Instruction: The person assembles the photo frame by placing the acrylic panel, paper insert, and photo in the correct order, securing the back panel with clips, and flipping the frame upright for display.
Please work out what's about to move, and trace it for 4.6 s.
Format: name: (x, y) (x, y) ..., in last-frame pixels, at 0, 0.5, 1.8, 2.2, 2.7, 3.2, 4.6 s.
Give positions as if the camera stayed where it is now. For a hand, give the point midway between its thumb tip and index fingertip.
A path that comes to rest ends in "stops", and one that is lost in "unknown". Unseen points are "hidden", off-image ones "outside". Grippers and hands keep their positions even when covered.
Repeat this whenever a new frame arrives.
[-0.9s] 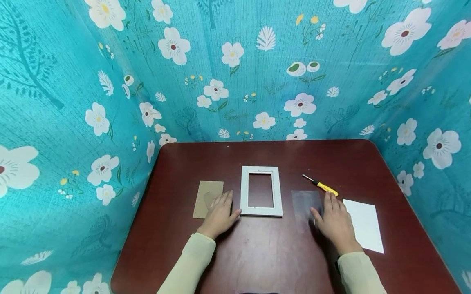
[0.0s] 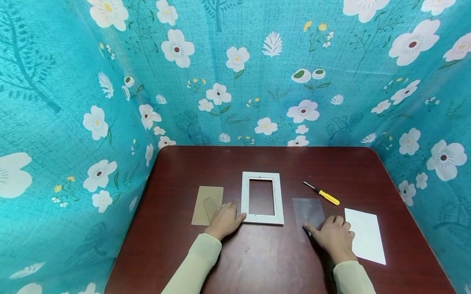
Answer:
right hand: (325, 223) (323, 228) (320, 224) (318, 224) (319, 222) (327, 214) (330, 213)

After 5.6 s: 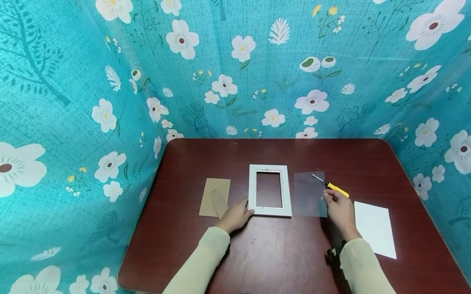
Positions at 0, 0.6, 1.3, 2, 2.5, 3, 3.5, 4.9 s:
clear acrylic panel: (311, 194) (304, 191) (295, 190) (286, 187) (280, 188) (278, 188) (275, 188) (270, 189)
right hand: (330, 192) (322, 189) (314, 189) (304, 187) (299, 187) (297, 186) (293, 187) (287, 186)

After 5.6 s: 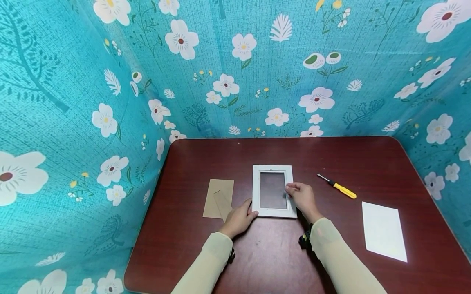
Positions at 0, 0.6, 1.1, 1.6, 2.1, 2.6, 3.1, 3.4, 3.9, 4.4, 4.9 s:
right hand: (290, 187) (290, 187) (290, 188) (290, 188) (290, 188) (291, 189) (291, 189) (292, 189) (293, 187) (299, 187) (307, 188)

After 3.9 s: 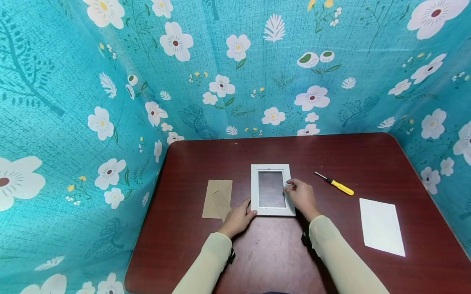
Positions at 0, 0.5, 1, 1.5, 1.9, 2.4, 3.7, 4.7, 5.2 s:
right hand: (291, 186) (296, 185) (304, 186) (317, 185) (329, 187) (345, 184) (380, 201) (392, 211) (395, 220)

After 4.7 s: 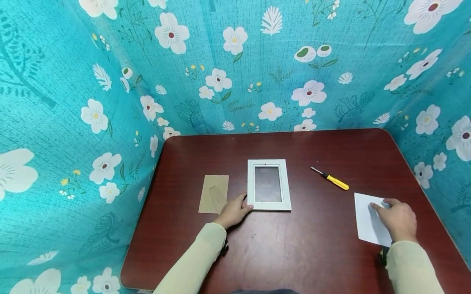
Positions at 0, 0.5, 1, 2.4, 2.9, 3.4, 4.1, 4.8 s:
white paper sheet: (375, 220) (374, 219) (374, 221) hidden (375, 223) (372, 220) (366, 217) (357, 211)
right hand: (386, 205) (389, 214) (384, 217) unknown

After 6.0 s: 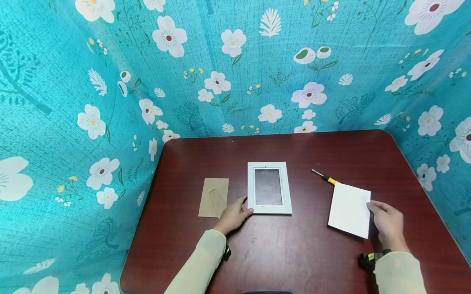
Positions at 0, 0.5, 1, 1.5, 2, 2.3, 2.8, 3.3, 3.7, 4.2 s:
white paper sheet: (350, 210) (344, 205) (337, 200) (330, 197) (323, 193) (321, 191) (316, 191) (311, 189) (306, 187) (299, 184)
right hand: (375, 203) (368, 198) (359, 192) (353, 189) (346, 184) (343, 182) (339, 182) (332, 178) (327, 177) (319, 173)

